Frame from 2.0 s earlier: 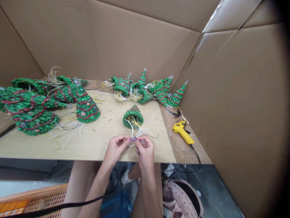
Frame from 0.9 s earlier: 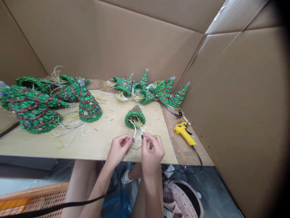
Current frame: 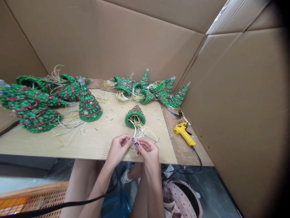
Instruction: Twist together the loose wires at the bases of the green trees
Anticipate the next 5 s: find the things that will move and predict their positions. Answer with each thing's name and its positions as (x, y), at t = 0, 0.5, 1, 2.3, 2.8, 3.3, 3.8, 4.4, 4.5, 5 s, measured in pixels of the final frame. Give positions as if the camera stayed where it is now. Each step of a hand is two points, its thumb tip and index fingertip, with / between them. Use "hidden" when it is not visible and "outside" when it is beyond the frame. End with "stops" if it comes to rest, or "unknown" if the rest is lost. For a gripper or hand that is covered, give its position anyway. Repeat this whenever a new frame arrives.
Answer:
right hand: (135, 143)/(138, 140) (135, 140)/(136, 141) (135, 139)/(136, 141) (135, 137)/(134, 140) (135, 135)/(135, 137) (135, 137)/(135, 139) (133, 133)/(135, 136) (134, 131)/(135, 134) (134, 131)/(136, 135) (134, 132)/(136, 138)

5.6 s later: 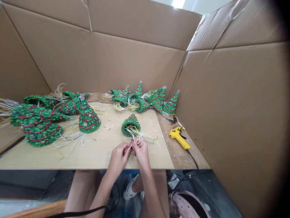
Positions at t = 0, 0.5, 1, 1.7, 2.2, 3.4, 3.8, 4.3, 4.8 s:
right hand: (132, 139)/(133, 144) (132, 142)/(132, 142) (142, 144)/(138, 145) (160, 142)/(155, 138) (155, 146)/(151, 144) (145, 137)/(143, 139) (142, 141)/(140, 142) (140, 141)/(138, 142) (133, 144)/(133, 146)

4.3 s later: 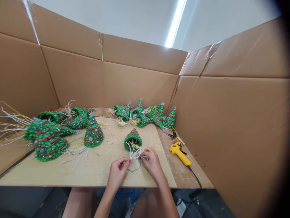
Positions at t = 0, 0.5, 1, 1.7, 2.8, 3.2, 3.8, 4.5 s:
right hand: (142, 157)/(140, 158) (136, 160)/(135, 162) (140, 157)/(137, 153) (147, 160)/(146, 158) (131, 165)/(133, 166) (132, 158)/(134, 159) (134, 157)/(135, 157) (128, 157)/(130, 157)

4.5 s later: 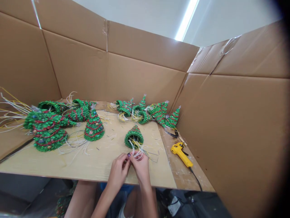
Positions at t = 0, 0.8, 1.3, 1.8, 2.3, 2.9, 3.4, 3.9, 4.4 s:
right hand: (129, 154)/(131, 154) (134, 160)/(136, 159) (131, 154)/(132, 155) (133, 155)/(135, 157) (134, 154)/(137, 157) (136, 162)/(136, 164) (151, 157)/(148, 157) (159, 158)/(157, 156) (151, 153)/(149, 153)

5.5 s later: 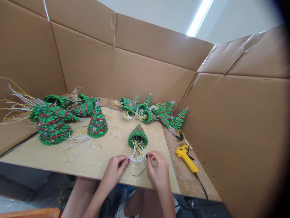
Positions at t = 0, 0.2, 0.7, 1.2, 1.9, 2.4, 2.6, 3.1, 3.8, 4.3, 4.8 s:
left hand: (129, 159)/(131, 165) (129, 160)/(131, 165) (130, 159)/(131, 164) (138, 158)/(138, 162) (135, 157)/(135, 161) (131, 152)/(132, 154) (131, 152)/(132, 153) (130, 152)/(130, 153) (132, 154)/(130, 155) stops
right hand: (150, 156)/(147, 157) (147, 156)/(144, 157) (141, 155)/(139, 158) (141, 154)/(139, 159) (153, 170)/(151, 162) (132, 154)/(130, 153) (135, 151)/(135, 151) (136, 150)/(136, 152) (138, 150)/(138, 150) (136, 152)/(136, 151) (130, 154)/(136, 153)

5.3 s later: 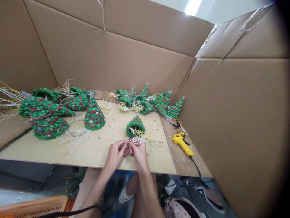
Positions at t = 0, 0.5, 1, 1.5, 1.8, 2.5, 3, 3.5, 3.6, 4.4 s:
left hand: (130, 143)/(130, 148) (129, 144)/(131, 147) (127, 147)/(130, 150) (128, 146)/(129, 151) (127, 144)/(128, 150) (123, 142)/(123, 148) (122, 139)/(121, 147) (123, 140)/(122, 147) (123, 140)/(122, 147) (125, 142)/(124, 149)
right hand: (129, 138)/(131, 143) (130, 139)/(133, 143) (130, 138)/(133, 142) (132, 138)/(133, 143) (138, 150)/(138, 154) (154, 143)/(153, 147) (150, 147)/(149, 152) (145, 148)/(144, 152) (143, 150)/(142, 153) (132, 149)/(130, 151)

